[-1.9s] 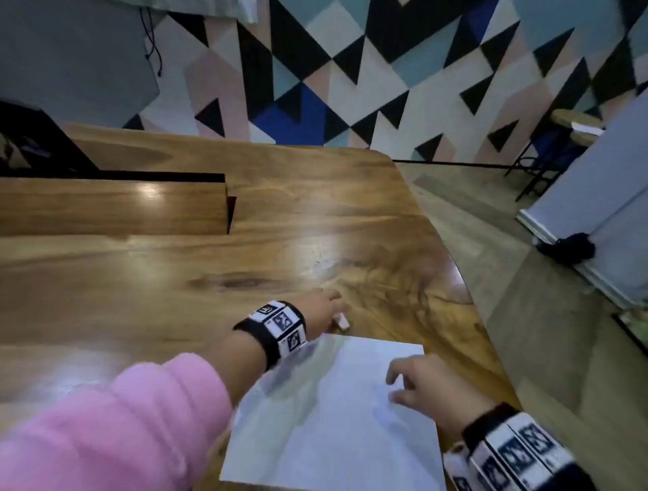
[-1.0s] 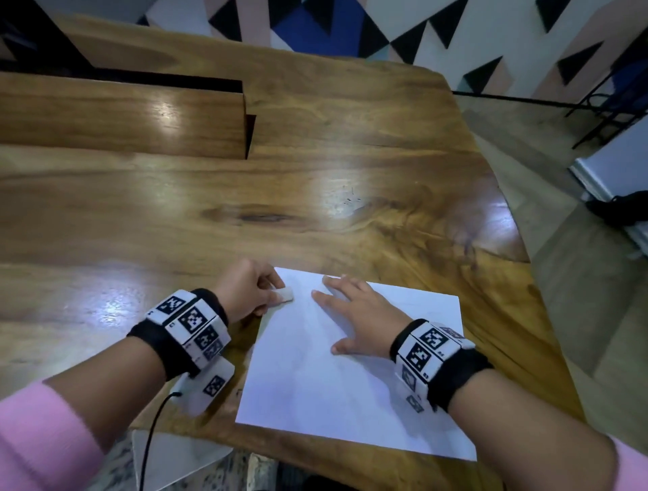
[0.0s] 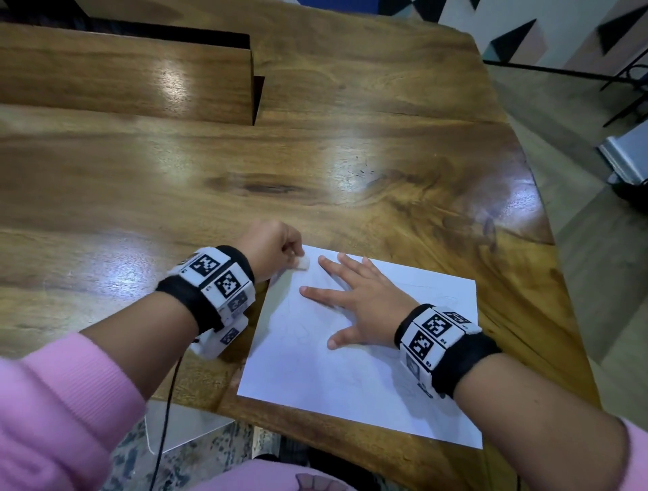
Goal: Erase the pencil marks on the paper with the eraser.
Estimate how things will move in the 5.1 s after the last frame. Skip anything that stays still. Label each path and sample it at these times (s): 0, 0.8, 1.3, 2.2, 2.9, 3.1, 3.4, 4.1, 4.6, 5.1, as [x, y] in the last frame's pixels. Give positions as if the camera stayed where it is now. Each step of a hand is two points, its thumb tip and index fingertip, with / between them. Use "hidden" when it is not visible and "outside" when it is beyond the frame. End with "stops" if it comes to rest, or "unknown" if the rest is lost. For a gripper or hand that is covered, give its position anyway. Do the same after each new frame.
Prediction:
small white eraser: [301, 263] [296, 279] [294, 266] [291, 262] [298, 261] [289, 279] [283, 300] [306, 259] [310, 269] [308, 262]
left hand: [301, 258]/[302, 253] [302, 274]/[296, 270] [295, 263]/[295, 259] [290, 258]/[291, 254] [303, 261]/[296, 257] [295, 276]/[289, 273] [292, 298]/[285, 295] [309, 262]/[307, 258] [311, 271]/[309, 268] [312, 266]/[307, 263]
right hand: [324, 341]/[300, 284] [325, 327]/[318, 251] [324, 328]/[315, 251] [318, 330]/[316, 251] [317, 332]/[316, 250] [317, 332]/[315, 250] [317, 332]/[316, 249] [326, 331]/[324, 250] stops

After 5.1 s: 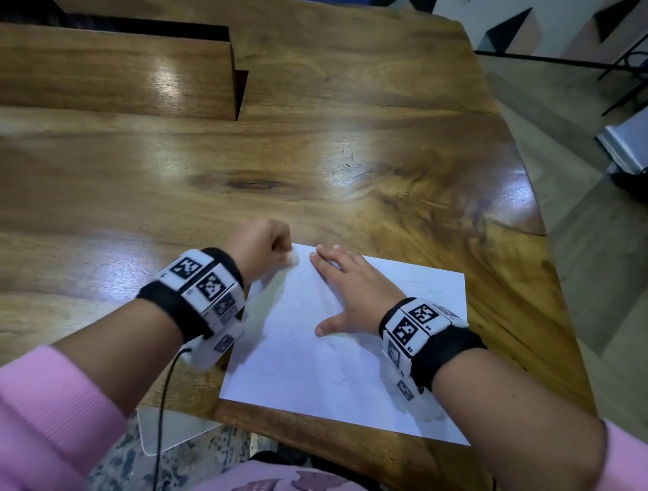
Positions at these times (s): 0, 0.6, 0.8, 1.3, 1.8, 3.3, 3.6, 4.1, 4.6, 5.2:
small white eraser: [291, 259] [294, 288] [301, 258] [296, 282] [285, 311] [284, 332] [275, 327] [276, 342] [291, 288] [277, 359]
left hand: [296, 263]/[290, 260] [299, 286]/[293, 285] [305, 260]/[299, 256] [299, 280]/[293, 277] [291, 310]/[285, 306] [284, 328]/[283, 321] [279, 329]/[275, 325] [279, 334]/[276, 331] [295, 290]/[288, 286] [283, 360]/[272, 358]
right hand: [311, 329]/[309, 246] [310, 329]/[310, 246] [310, 329]/[310, 245] [310, 329]/[310, 245] [310, 330]/[310, 246] [312, 342]/[305, 257] [311, 344]/[301, 259] [311, 343]/[297, 262] [311, 344]/[298, 260] [313, 355]/[299, 263]

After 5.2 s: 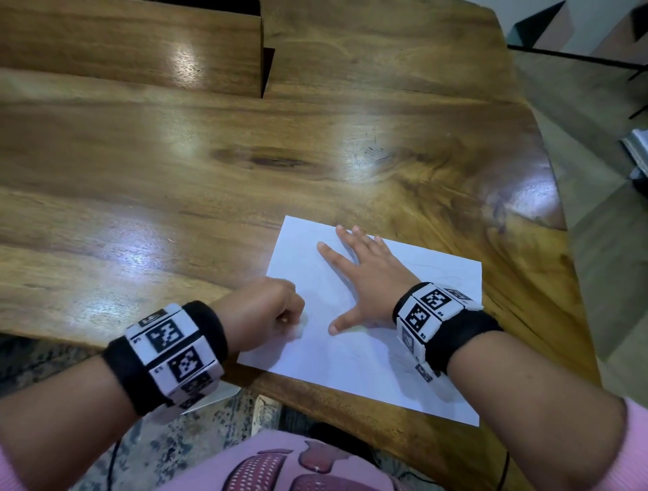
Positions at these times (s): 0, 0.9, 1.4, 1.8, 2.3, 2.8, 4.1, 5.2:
small white eraser: [294, 330] [291, 336] [300, 316] [293, 342] [299, 313] [300, 271] [285, 292] [288, 298]
left hand: [300, 331]/[289, 328] [292, 335]/[279, 335] [301, 314]/[294, 312] [299, 338]/[290, 335] [303, 310]/[297, 308] [305, 267]/[296, 264] [290, 289]/[281, 290] [294, 301]/[282, 300]

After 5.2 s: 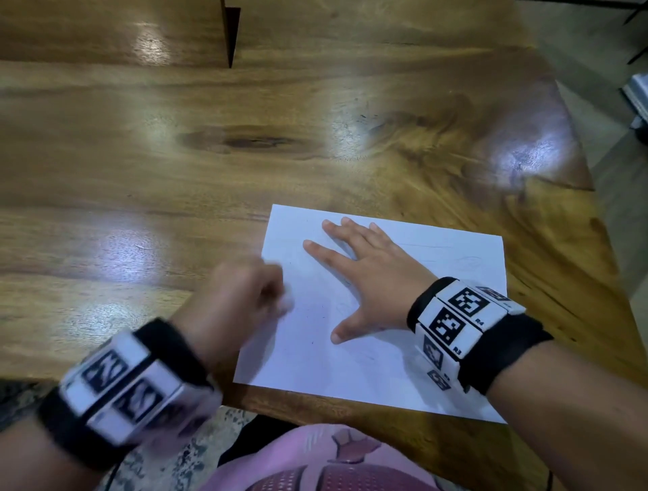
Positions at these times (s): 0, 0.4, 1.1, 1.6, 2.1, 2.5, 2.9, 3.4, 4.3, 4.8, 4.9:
small white eraser: [285, 303] [279, 321] [284, 374] [294, 329] [287, 370] [286, 370] [288, 332] [288, 371] [316, 279] [328, 235] [327, 230]
left hand: [292, 304]/[278, 305] [283, 318]/[268, 319] [284, 377]/[270, 376] [295, 340]/[283, 342] [289, 366]/[274, 367] [287, 363]/[282, 360] [287, 334]/[278, 332] [284, 371]/[280, 370] [320, 278]/[316, 271] [330, 237]/[326, 230] [329, 229]/[326, 223]
right hand: [327, 336]/[302, 235] [327, 336]/[302, 235] [328, 336]/[303, 236] [328, 336]/[303, 236] [328, 338]/[303, 238] [327, 338]/[304, 238] [327, 338]/[304, 236] [328, 338]/[320, 222] [345, 329]/[346, 220] stops

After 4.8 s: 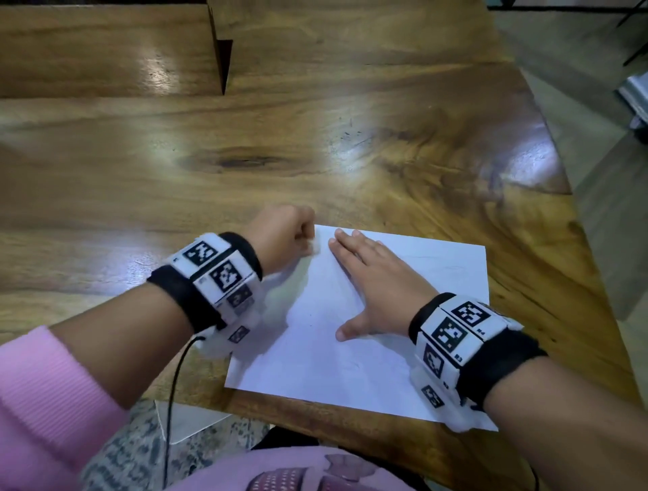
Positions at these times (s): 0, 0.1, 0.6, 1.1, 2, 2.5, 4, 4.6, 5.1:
small white eraser: [313, 246] [312, 241] [320, 282] [310, 284] [304, 230] [315, 235] [329, 253] [334, 264] [338, 257]
left hand: [315, 248]/[311, 241] [314, 240]/[310, 235] [320, 277]/[317, 280] [312, 280]/[306, 279] [313, 232]/[304, 231] [320, 238]/[314, 236] [329, 251]/[328, 248] [337, 259]/[331, 258] [338, 251]/[333, 249]
right hand: [330, 334]/[329, 231] [330, 334]/[329, 230] [331, 335]/[328, 231] [330, 334]/[329, 231] [330, 334]/[327, 230] [330, 334]/[327, 230] [350, 333]/[346, 231] stops

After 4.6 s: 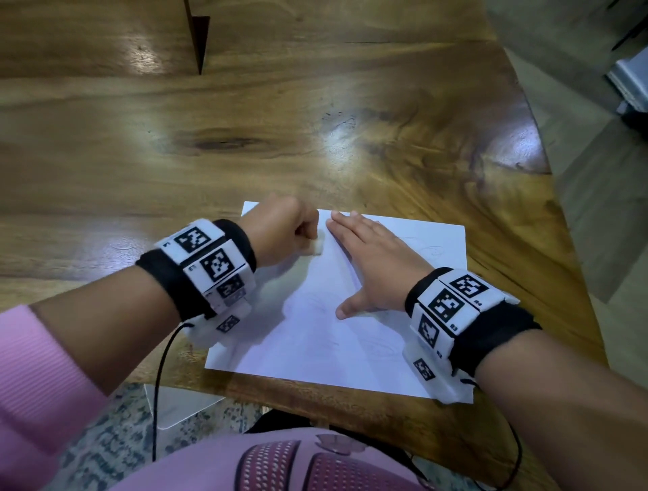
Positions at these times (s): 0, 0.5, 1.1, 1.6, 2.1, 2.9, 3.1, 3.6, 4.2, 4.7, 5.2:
small white eraser: [314, 246] [319, 239] [298, 221] [309, 242] [308, 296] [280, 334] [282, 270] [298, 299] [286, 363] [280, 302] [286, 331]
left hand: [317, 241]/[310, 239] [318, 232]/[313, 230] [304, 222]/[295, 217] [308, 242]/[303, 240] [305, 290]/[300, 289] [270, 335]/[267, 340] [284, 267]/[276, 267] [299, 300]/[289, 303] [279, 362]/[280, 367] [278, 309]/[272, 310] [286, 328]/[275, 333]

